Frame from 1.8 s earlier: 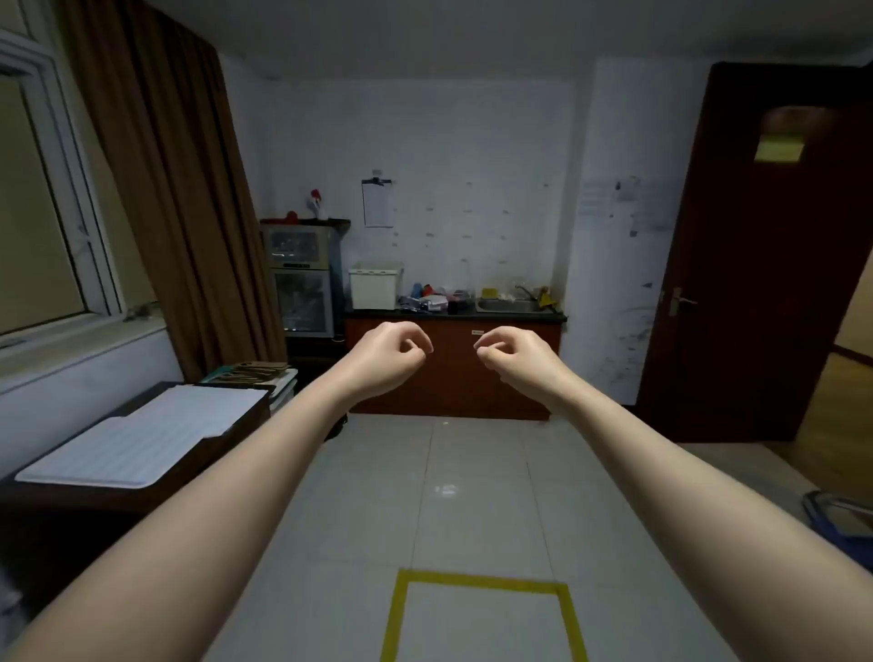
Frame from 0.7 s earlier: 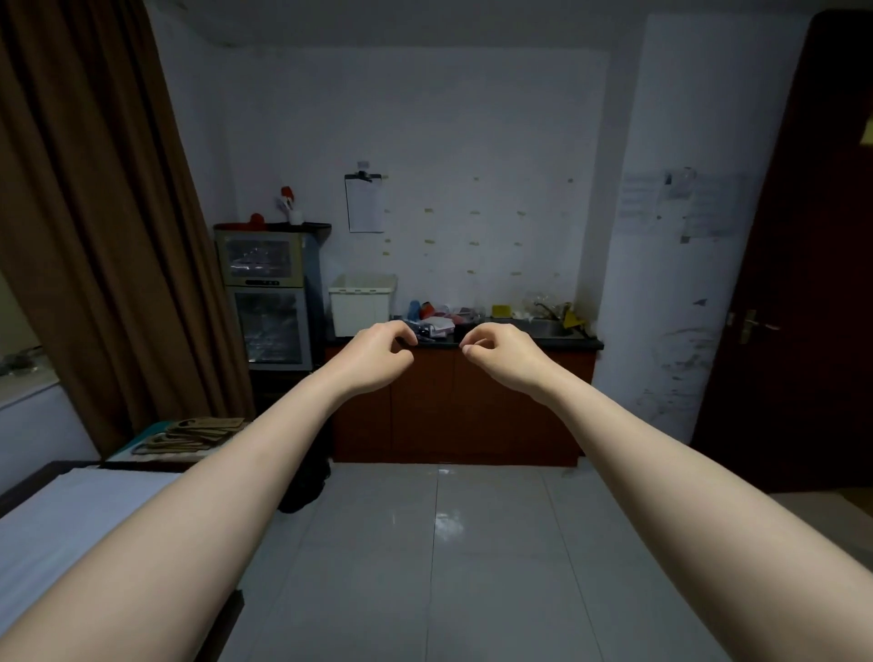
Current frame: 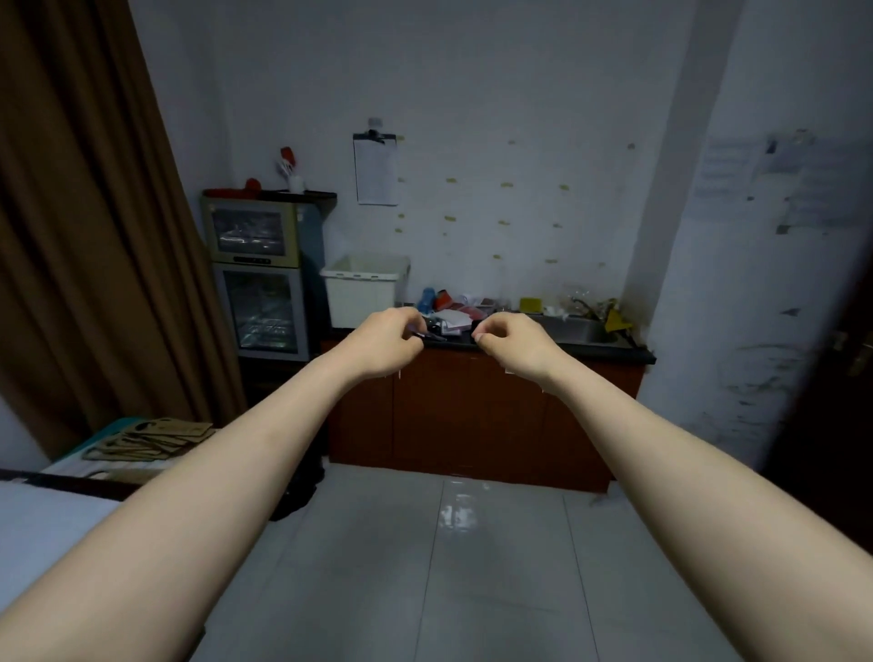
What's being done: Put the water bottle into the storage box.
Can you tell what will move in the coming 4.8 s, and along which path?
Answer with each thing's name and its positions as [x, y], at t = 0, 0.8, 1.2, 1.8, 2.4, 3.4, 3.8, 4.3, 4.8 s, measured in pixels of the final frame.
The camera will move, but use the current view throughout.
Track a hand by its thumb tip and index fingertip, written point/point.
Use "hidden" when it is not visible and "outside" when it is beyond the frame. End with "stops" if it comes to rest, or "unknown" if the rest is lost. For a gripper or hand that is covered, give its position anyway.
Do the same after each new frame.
left hand: [417, 336]/[426, 326] [379, 261]/[384, 259] [383, 259]/[387, 258] [410, 239]/[412, 239] [408, 239]/[410, 239] [398, 243]/[402, 242] [424, 253]/[427, 255] [433, 278]/[434, 279] [420, 295]/[418, 299]
right hand: [478, 329]/[471, 334] [407, 266]/[405, 271] [406, 257]/[405, 263] [427, 236]/[424, 240] [422, 237]/[421, 239] [412, 240]/[412, 243] [435, 256]/[435, 260] [445, 283]/[445, 287] [430, 296]/[438, 296]

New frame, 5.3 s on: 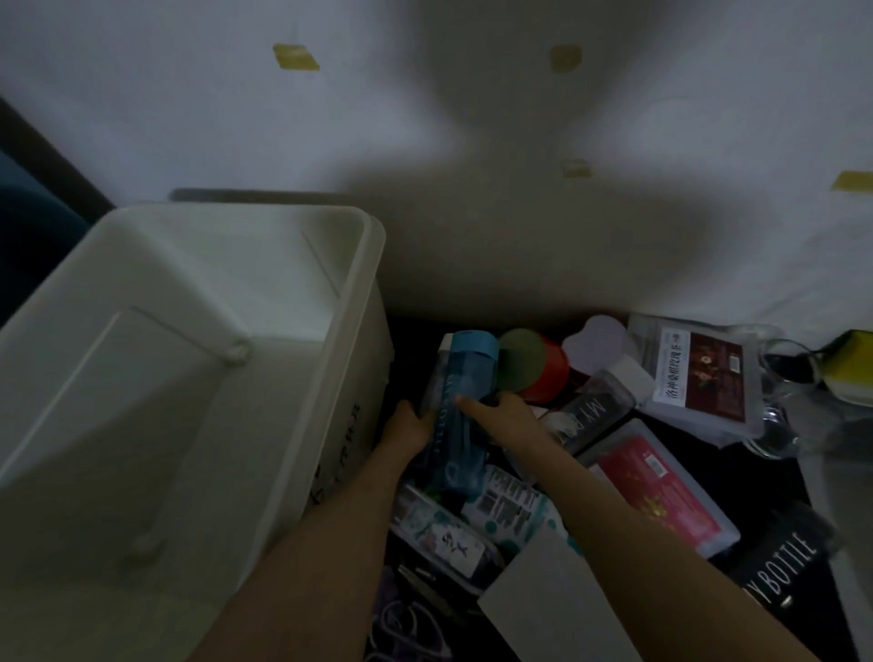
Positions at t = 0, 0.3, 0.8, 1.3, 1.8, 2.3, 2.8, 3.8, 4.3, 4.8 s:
blue water bottle: [464, 412] [468, 412] [485, 412] [508, 365] [505, 281] [211, 258] [175, 355] [271, 372] [289, 355] [285, 348]
clear water bottle with white cap: [435, 399] [437, 401] [435, 410] [446, 358] [416, 269] [160, 258] [144, 355] [230, 366] [265, 354] [273, 349]
left hand: [437, 402]/[409, 399] [445, 402]/[406, 403] [453, 398]/[404, 398] [441, 348]/[423, 353] [389, 268]/[416, 268] [133, 243]/[183, 251] [139, 331]/[172, 340] [243, 355]/[228, 380] [263, 339]/[264, 359] [272, 337]/[272, 355]
right hand: [456, 398]/[474, 413] [462, 395]/[475, 398] [479, 382]/[502, 381] [516, 340]/[536, 330] [513, 247]/[491, 245] [206, 233]/[263, 195] [162, 331]/[211, 331] [272, 355]/[315, 362] [297, 345]/[328, 353] [302, 337]/[310, 353]

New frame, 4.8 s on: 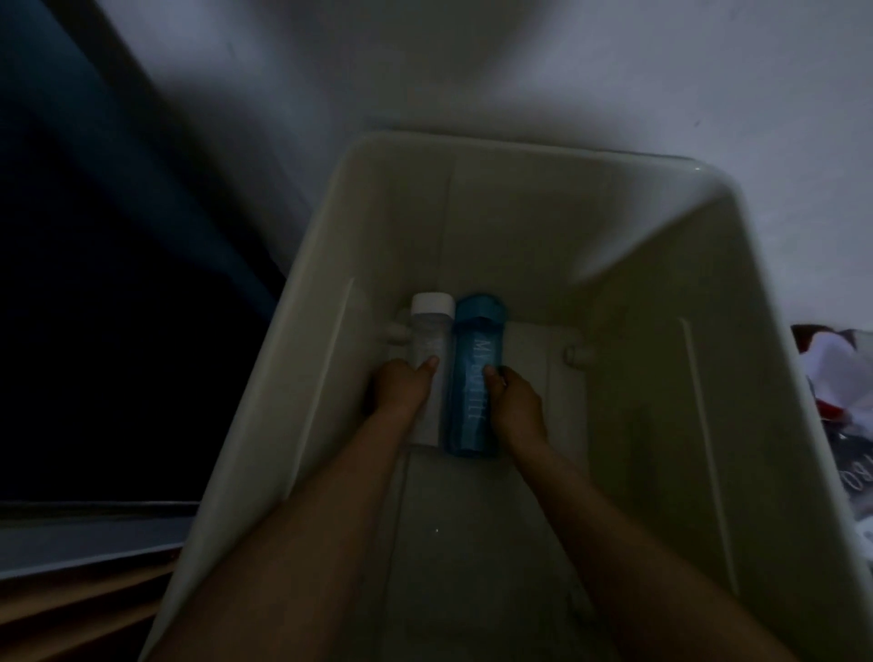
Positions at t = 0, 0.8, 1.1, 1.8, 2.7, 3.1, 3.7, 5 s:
clear water bottle with white cap: [853, 464] [853, 464] [853, 464] [870, 475] [837, 454] outside outside outside
left hand: [433, 354]/[418, 373] [612, 267]/[604, 272] outside outside outside/[855, 442] outside outside outside
right hand: [490, 359]/[481, 375] [795, 213]/[736, 241] outside outside outside outside outside outside

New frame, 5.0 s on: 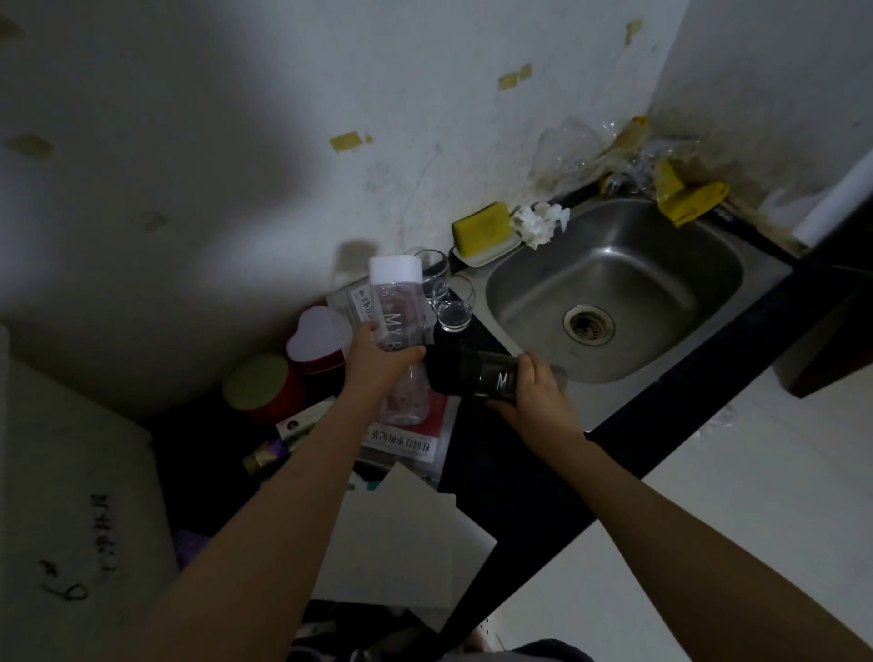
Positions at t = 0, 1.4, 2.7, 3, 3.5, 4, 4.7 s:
clear water bottle with white cap: [400, 338] outside [18, 539] outside [2, 564] outside [11, 554]
black water bottle: [494, 374] outside [10, 533] [17, 535] [20, 545] [35, 550] [20, 538]
left hand: [425, 348]/[382, 323] outside outside/[18, 530] outside [27, 629]/[6, 545] [31, 609]/outside [48, 609]/outside
right hand: [488, 399]/[519, 354] outside [12, 490]/[41, 476] [13, 500]/[54, 470] [9, 519]/[66, 468] [46, 515]/[77, 497] [34, 503]/[64, 502]

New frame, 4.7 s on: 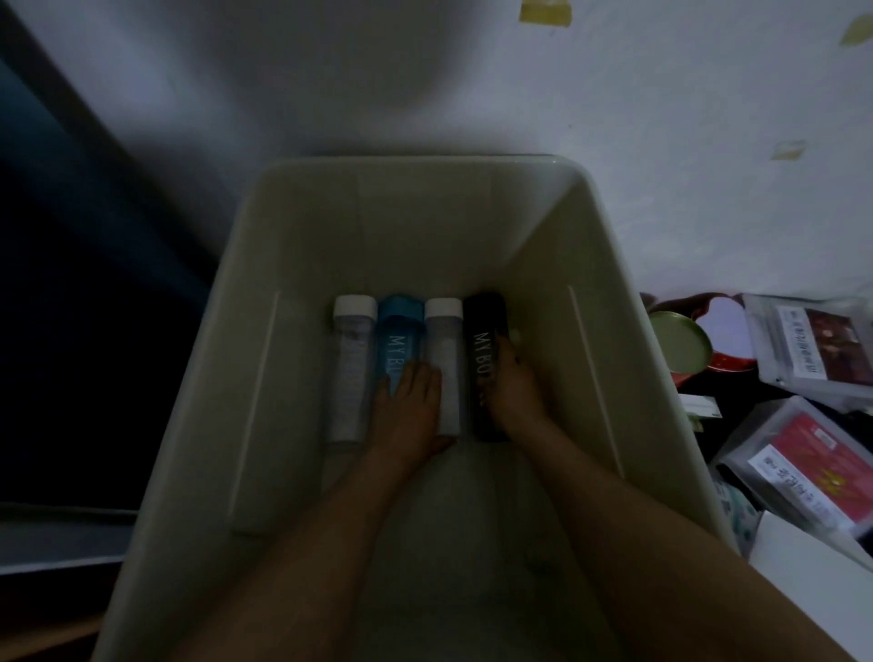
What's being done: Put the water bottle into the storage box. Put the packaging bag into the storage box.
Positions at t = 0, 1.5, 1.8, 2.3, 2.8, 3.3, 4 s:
packaging bag with bright red label: [808, 472] [808, 472] [808, 472] [815, 476] [826, 455] [863, 446] outside
left hand: [457, 431]/[436, 357] [846, 399]/[833, 396] [835, 440]/[804, 417] [759, 469]/[759, 470] [752, 432]/[763, 439] [835, 379]/[839, 383] outside
right hand: [492, 341]/[484, 349] outside/[850, 379] outside [865, 454]/[846, 446] outside/[869, 426] outside outside

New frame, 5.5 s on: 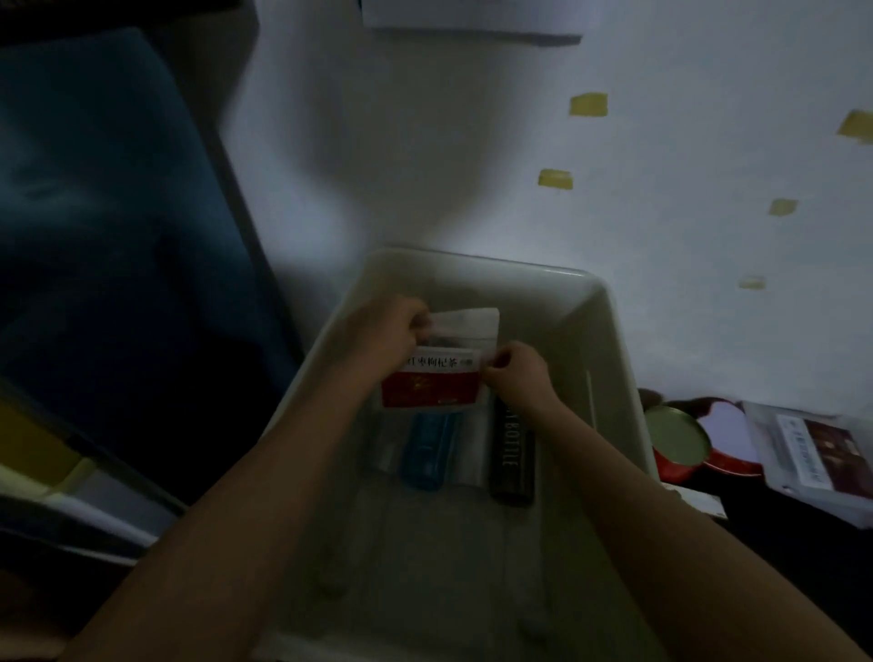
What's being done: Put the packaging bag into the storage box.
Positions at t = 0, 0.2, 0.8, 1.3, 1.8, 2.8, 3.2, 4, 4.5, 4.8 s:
packaging bag with dark maroon label: [820, 456] [820, 456] [820, 456] [820, 456] [820, 456] [804, 457] [797, 453] [808, 392] [730, 313] [580, 305]
left hand: [425, 323]/[429, 327] [411, 322]/[428, 322] [421, 328]/[429, 299] [451, 323]/[452, 284] [678, 348]/[680, 322] [786, 472]/[793, 487] [793, 481]/[804, 474] outside [799, 258]/[855, 276] [550, 230]/[568, 241]
right hand: [483, 367]/[490, 363] [472, 360]/[479, 355] [471, 366]/[480, 353] [495, 335]/[516, 316] [753, 340]/[754, 319] [871, 486]/[859, 472] [849, 464]/[832, 454] outside [817, 332]/[811, 299] [662, 331]/[662, 294]

